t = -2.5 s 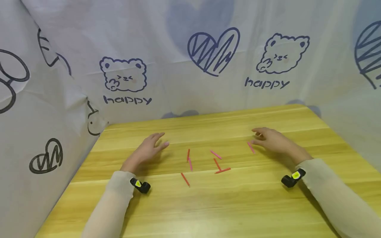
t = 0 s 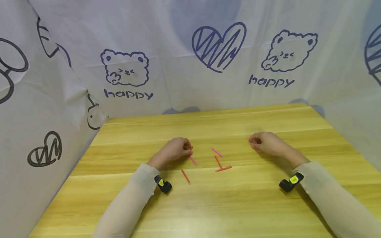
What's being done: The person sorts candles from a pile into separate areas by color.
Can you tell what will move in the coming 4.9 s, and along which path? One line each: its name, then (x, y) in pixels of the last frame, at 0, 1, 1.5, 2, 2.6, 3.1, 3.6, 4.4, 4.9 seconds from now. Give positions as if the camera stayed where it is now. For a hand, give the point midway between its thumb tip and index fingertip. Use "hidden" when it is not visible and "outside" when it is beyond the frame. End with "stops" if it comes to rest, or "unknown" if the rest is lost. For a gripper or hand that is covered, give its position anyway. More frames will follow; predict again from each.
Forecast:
pink candle: (251, 142) (252, 145) (247, 146) (242, 152) (239, 152) (239, 142) stops
red candle: (190, 149) (192, 149) (191, 149) (192, 149) (191, 150) (191, 149) (191, 150) (186, 143) (184, 143)
left hand: (191, 149) (191, 149) (190, 150) (190, 150) (190, 150) (190, 150) (190, 151) (185, 143) (183, 142)
right hand: (246, 143) (249, 145) (243, 146) (237, 150) (235, 150) (236, 140) stops

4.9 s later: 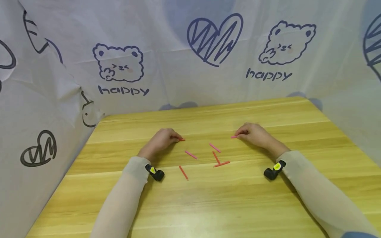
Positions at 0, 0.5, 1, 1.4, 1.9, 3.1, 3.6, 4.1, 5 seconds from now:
left hand: (180, 138) (180, 139) (180, 140) (180, 140) (180, 139) (188, 147) (187, 156) (188, 161) (186, 169)
right hand: (233, 135) (233, 135) (233, 135) (232, 134) (230, 132) (214, 140) (210, 142) stops

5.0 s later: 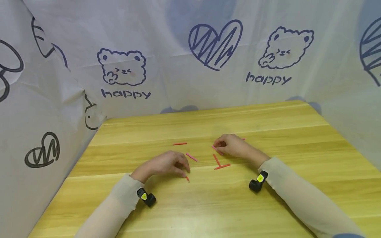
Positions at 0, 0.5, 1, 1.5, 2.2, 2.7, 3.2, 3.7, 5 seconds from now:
pink candle: (215, 149) (215, 149) (217, 150) (218, 150) (220, 150) (222, 147) (227, 138) (232, 136) (236, 138)
right hand: (212, 147) (213, 147) (216, 149) (217, 150) (219, 150) (219, 146) (224, 138) (228, 134) (232, 137)

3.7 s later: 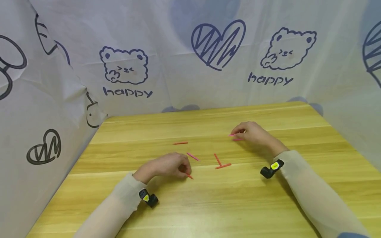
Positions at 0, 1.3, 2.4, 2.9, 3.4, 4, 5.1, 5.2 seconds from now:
red candle: (189, 176) (190, 171) (185, 152) (184, 142) (184, 138) (183, 138) (184, 141) (184, 141)
left hand: (187, 172) (188, 169) (183, 150) (184, 143) (185, 138) stops

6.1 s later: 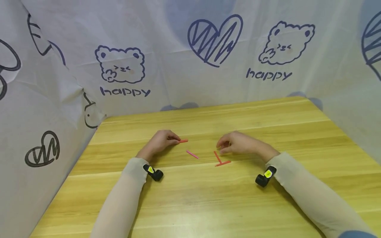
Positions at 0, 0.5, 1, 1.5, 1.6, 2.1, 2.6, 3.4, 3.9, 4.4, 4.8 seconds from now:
red candle: (218, 157) (217, 157) (213, 157) (210, 158) (211, 158) (210, 156) (203, 148) (190, 138) (182, 138) stops
right hand: (216, 149) (214, 153) (211, 157) (210, 156) (210, 156) (210, 154) (204, 147) (192, 137) (185, 137) (182, 138) (182, 138)

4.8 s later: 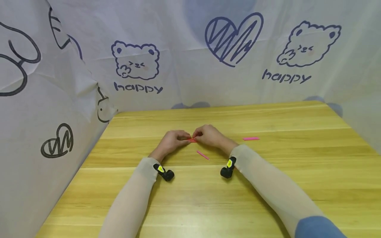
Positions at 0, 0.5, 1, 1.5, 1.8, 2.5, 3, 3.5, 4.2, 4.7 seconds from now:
pink candle: (202, 155) (202, 155) (202, 155) (202, 155) (202, 155) (202, 154) (204, 154) (205, 152) (214, 145) (229, 136)
right hand: (193, 138) (194, 139) (195, 139) (196, 145) (197, 150) (201, 152) (205, 153) (204, 151) (213, 145) (227, 135)

